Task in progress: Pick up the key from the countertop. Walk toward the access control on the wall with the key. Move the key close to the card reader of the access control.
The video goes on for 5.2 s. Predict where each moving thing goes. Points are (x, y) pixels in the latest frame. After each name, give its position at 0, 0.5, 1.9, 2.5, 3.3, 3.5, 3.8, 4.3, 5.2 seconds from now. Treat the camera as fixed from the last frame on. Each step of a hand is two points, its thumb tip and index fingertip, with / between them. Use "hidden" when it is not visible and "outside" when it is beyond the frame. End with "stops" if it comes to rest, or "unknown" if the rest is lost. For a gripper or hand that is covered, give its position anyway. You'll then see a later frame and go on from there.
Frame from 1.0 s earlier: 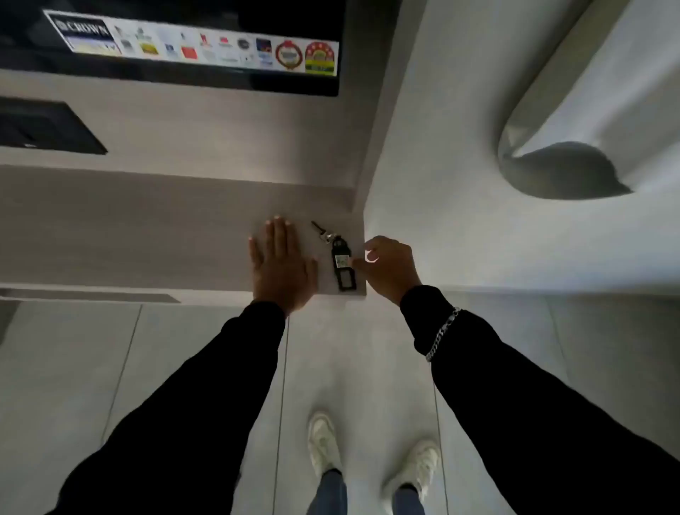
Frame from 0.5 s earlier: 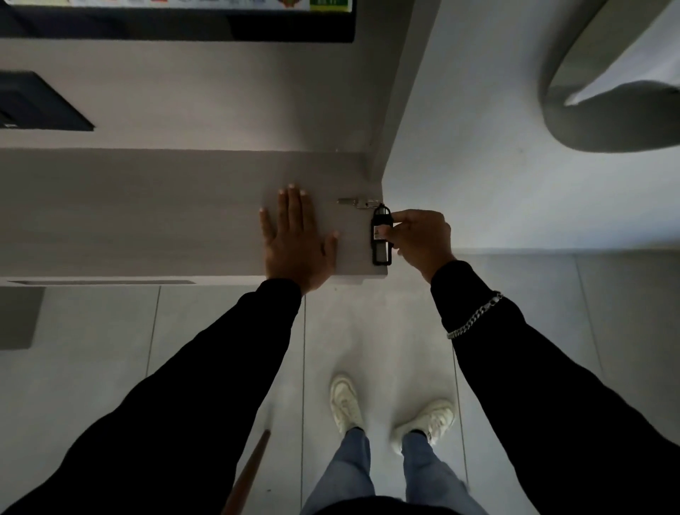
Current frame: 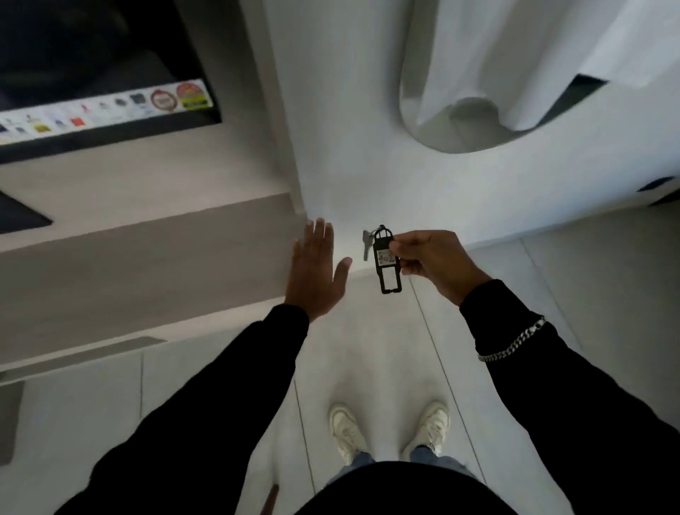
keys with black key tag: (386, 256) (663, 267) outside outside outside outside outside outside outside
left hand: (345, 258)/(325, 226) (618, 218)/(604, 165) outside outside outside outside outside outside outside
right hand: (392, 247)/(387, 245) outside/(658, 250) outside outside outside outside outside outside outside

